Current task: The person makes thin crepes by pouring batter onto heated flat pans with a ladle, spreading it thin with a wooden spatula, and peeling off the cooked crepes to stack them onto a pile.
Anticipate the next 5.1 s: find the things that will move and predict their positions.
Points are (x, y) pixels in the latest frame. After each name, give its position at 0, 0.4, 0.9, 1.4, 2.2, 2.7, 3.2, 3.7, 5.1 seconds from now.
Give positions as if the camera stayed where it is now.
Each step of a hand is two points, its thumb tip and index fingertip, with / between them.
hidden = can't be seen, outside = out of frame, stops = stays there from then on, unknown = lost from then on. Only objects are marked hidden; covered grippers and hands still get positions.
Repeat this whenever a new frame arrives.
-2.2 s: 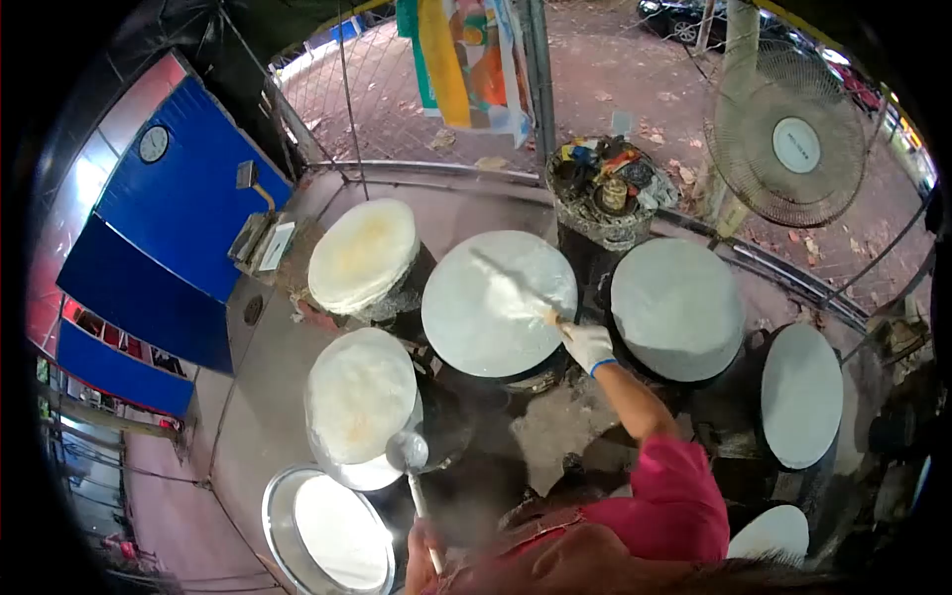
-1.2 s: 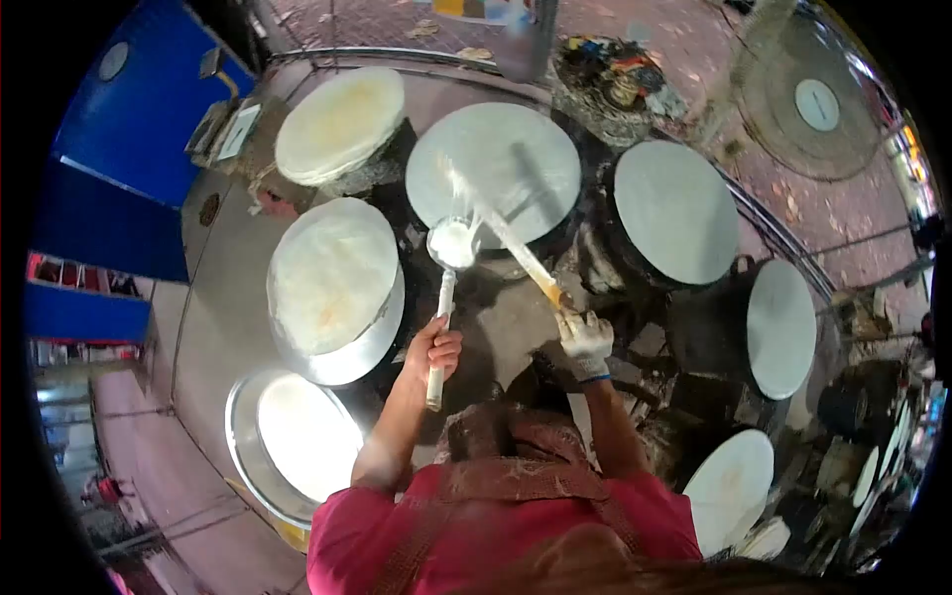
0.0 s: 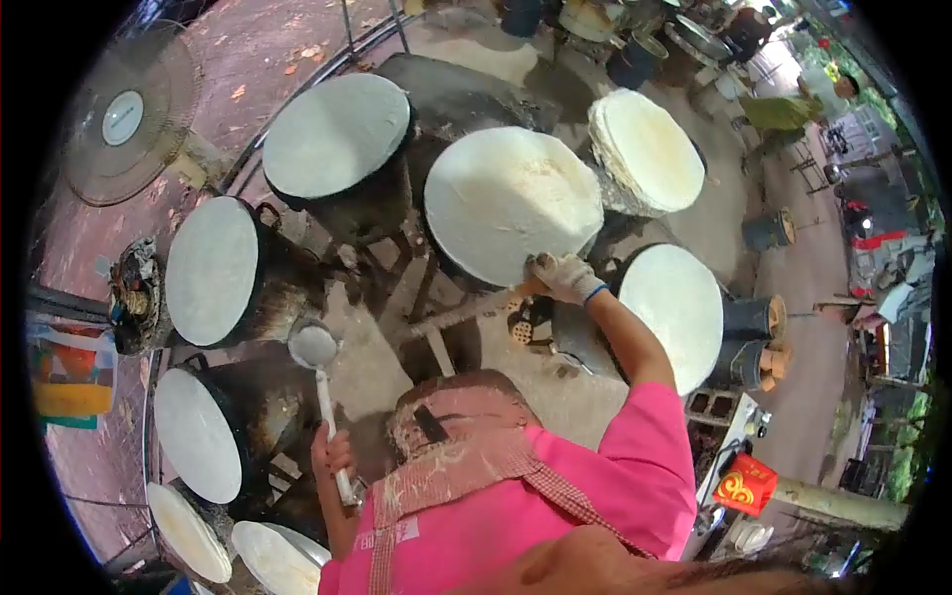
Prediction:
metal ladle with white handle: (326, 402) (318, 428) (349, 385) (373, 347) (373, 470) outside (453, 585) (419, 589) (464, 587)
long wooden spatula: (476, 308) (461, 290) outside (737, 189) (434, 122) (340, 571) outside hidden outside
thin round crepe: (513, 205) (507, 200) (581, 54) (659, 138) (638, 151) hidden hidden hidden hidden
thin round crepe: (275, 559) (275, 559) (275, 559) (275, 559) (275, 559) (275, 559) (288, 591) outside (187, 534)
left hand: (323, 423)/(338, 406) (320, 446)/(327, 451) (350, 404)/(361, 424) (370, 367)/(375, 390) (394, 491)/(415, 505) (484, 594)/(499, 594) (460, 578)/(462, 576) (424, 582)/(423, 578) (468, 584)/(467, 580)
right hand: (547, 288)/(538, 270) (544, 262)/(544, 245) (660, 37)/(659, 41) (698, 194)/(692, 199) (497, 179)/(503, 171) (315, 522)/(298, 523) (277, 586)/(276, 587) outside outside

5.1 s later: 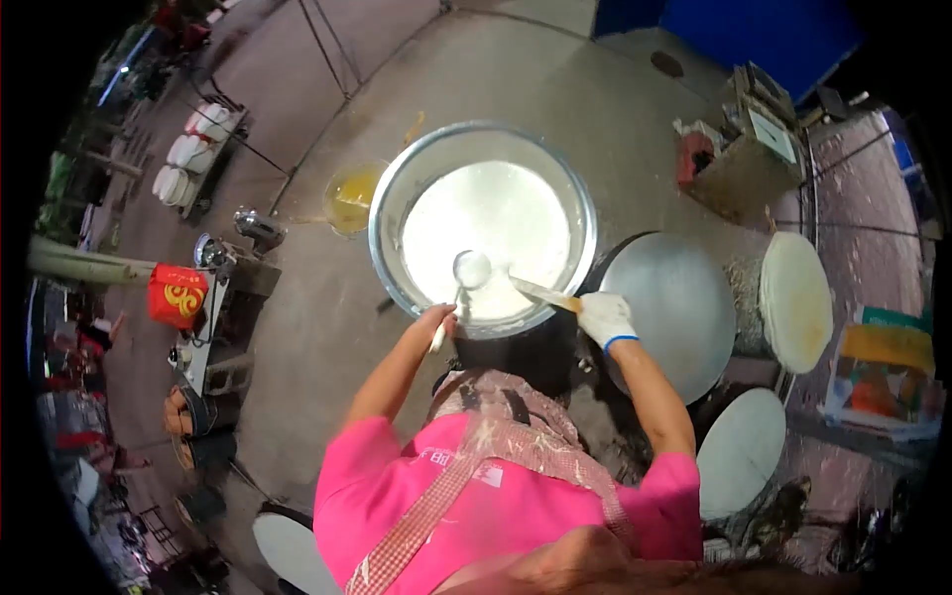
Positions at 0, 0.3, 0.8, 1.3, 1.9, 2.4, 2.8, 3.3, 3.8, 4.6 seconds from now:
metal ladle with white handle: (457, 297) (444, 308) (317, 133) (394, 214) (614, 369) (684, 306) (728, 245) (549, 302) (551, 297) (468, 329)
long wooden spatula: (547, 296) (501, 318) (544, 178) (514, 290) (618, 438) (697, 402) (706, 385) (685, 312) (721, 379) (722, 335)
left hand: (451, 308)/(453, 310) (454, 299)/(451, 310) (301, 153)/(339, 145) (390, 215)/(367, 230) (604, 363)/(604, 375) (660, 319)/(678, 298) (692, 283)/(714, 244) (509, 330)/(530, 296) (508, 326)/(528, 294) (450, 376)/(452, 342)
right hand: (588, 310)/(592, 312) (530, 356)/(549, 361) (587, 329)/(614, 319) (539, 371)/(553, 370) (588, 521)/(596, 523) (655, 453)/(664, 449) (672, 416)/(673, 415) (650, 367)/(653, 367) (689, 411)/(686, 402) (717, 379)/(712, 387)

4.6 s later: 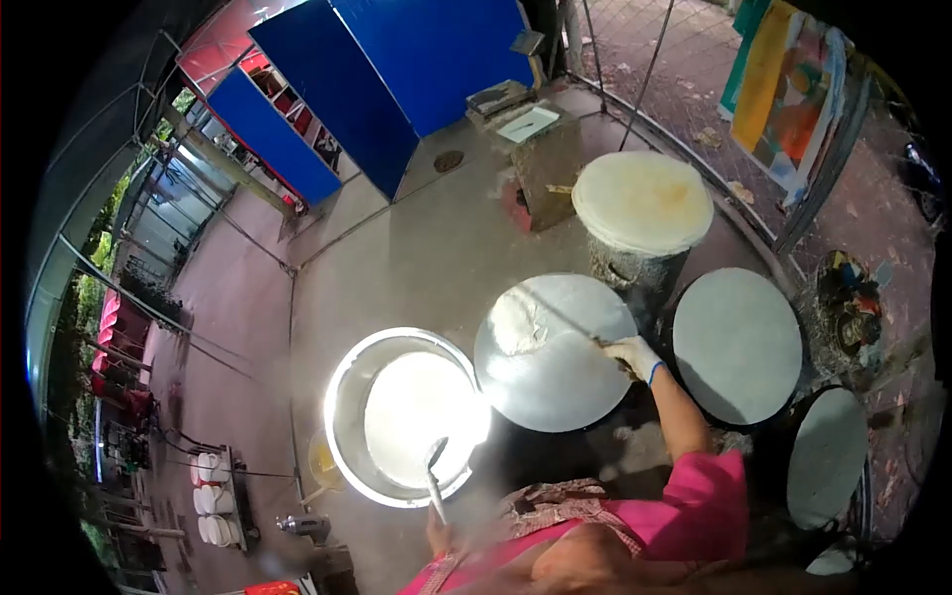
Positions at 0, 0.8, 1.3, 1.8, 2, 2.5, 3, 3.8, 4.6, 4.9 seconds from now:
metal ladle with white handle: (434, 488) (424, 508) (424, 528) (390, 526) (375, 529) (383, 538) (418, 529) (447, 520) (419, 515) (433, 474)
long wooden spatula: (568, 323) (547, 311) (542, 338) (615, 445) (498, 436) (557, 448) (595, 409) (612, 307) (631, 340) (617, 363)
left hand: (450, 525)/(433, 504) (450, 544)/(431, 525) (448, 557)/(425, 540) (404, 561)/(390, 538) (388, 565)/(376, 542) (392, 571)/(390, 554) (424, 559)/(420, 564) (454, 553)/(454, 546) (422, 536)/(418, 548) (434, 491)/(427, 503)
right hand: (605, 350)/(610, 358) (596, 341)/(594, 341) (584, 349)/(586, 352) (629, 509)/(632, 500) (522, 491)/(533, 482) (573, 493)/(583, 485) (597, 449)/(605, 445) (630, 351)/(633, 355) (639, 393)/(645, 388) (635, 417)/(638, 410)

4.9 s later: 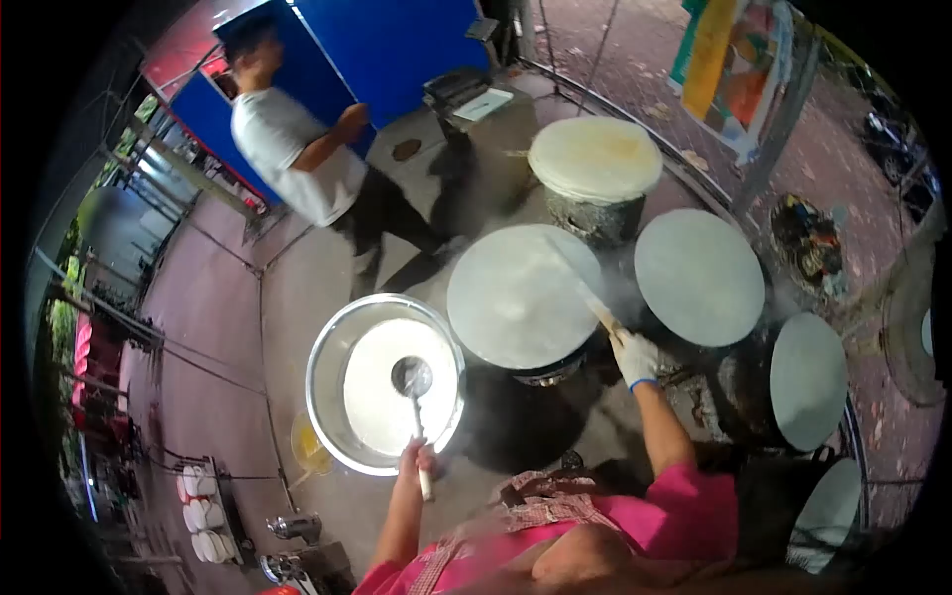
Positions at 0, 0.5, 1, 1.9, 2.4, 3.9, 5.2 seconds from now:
metal ladle with white handle: (418, 419) (498, 348) (424, 429) (305, 422) (217, 343) outside (723, 580)
long wooden spatula: (585, 290) (548, 351) (473, 364) (378, 432) (320, 325) outside outside
left hand: (421, 438)/(415, 451) (510, 356)/(507, 363) (423, 439)/(420, 461) (303, 416)/(296, 435) (220, 373)/(230, 364) outside (699, 573)/(722, 570)
right hand: (609, 340)/(612, 335) (578, 396)/(584, 388) (535, 417)/(542, 405) (401, 482)/(422, 476) (377, 421)/(387, 415) outside outside

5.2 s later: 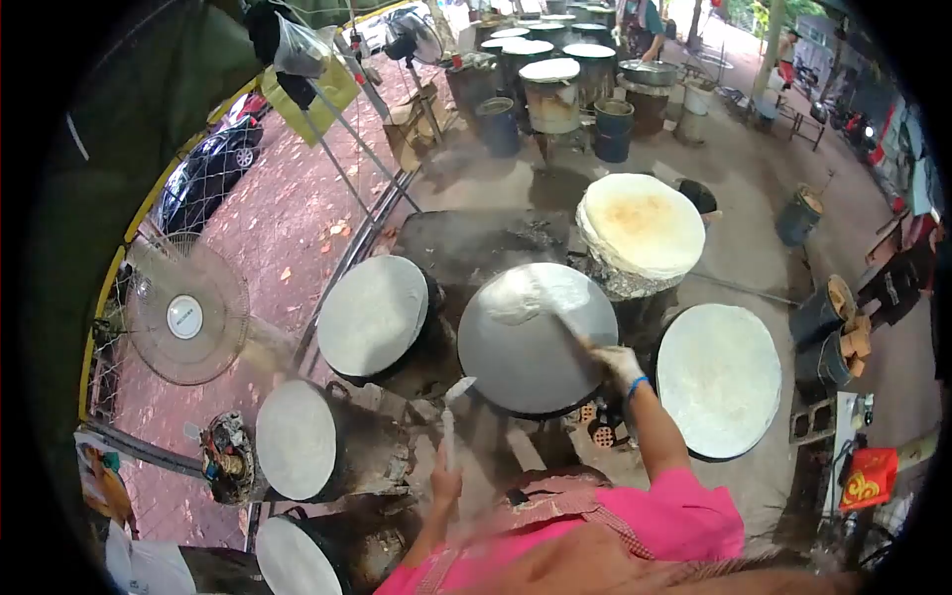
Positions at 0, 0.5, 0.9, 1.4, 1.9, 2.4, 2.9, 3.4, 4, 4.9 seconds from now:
metal ladle with white handle: (449, 428) (455, 476) (455, 495) (454, 508) (456, 521) (430, 530) (397, 541) (406, 537) (438, 519) (431, 521)
long wooden spatula: (565, 320) (537, 342) (533, 351) (538, 349) (551, 346) (622, 399) (569, 426) (556, 405) (589, 417) (610, 334)
left hand: (458, 467)/(442, 442) (474, 508)/(453, 489) (479, 521)/(456, 503) (478, 533)/(453, 517) (479, 546)/(458, 528) (445, 561)/(427, 542) (414, 580)/(399, 556) (412, 571)/(416, 582) (439, 547)/(435, 561) (438, 543)/(431, 556)
right hand: (594, 358)/(589, 353) (594, 356)/(597, 361) (600, 355)/(599, 360) (604, 346)/(604, 345) (615, 337)/(610, 334) (704, 425)/(701, 428) (583, 479)/(592, 472) (568, 444)/(572, 438) (599, 446)/(605, 444) (611, 394)/(608, 398)

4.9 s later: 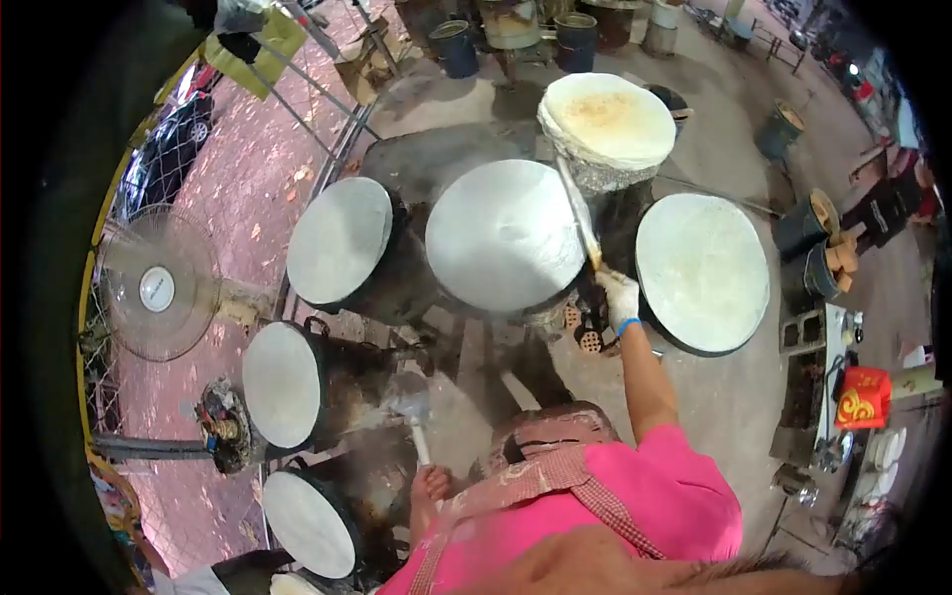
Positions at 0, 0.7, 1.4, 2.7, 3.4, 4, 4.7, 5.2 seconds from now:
metal ladle with white handle: (419, 439) (412, 393) (440, 351) (615, 452) (516, 484) (522, 454) (534, 464) (590, 586)
long wooden spatula: (580, 216) (576, 228) (530, 317) (690, 394) (677, 285) (725, 33) (671, 101) (458, 423)
thin round crepe: (702, 272) (702, 272) (702, 272) (702, 272) (712, 278) (634, 70) (622, 112) hidden
left hand: (430, 463)/(425, 478) (413, 401)/(411, 415) (452, 359)/(453, 373) (603, 468)/(606, 481) (512, 494)/(518, 504) (526, 470)/(532, 462) (537, 474)/(546, 469) (602, 579)/(614, 575)
right hand: (588, 279)/(585, 284) (604, 272)/(608, 271) (575, 368)/(575, 356) (736, 442)/(745, 427) (764, 277)/(764, 270) (712, 67)/(717, 74) (666, 137)/(675, 151) (531, 374)/(525, 366)

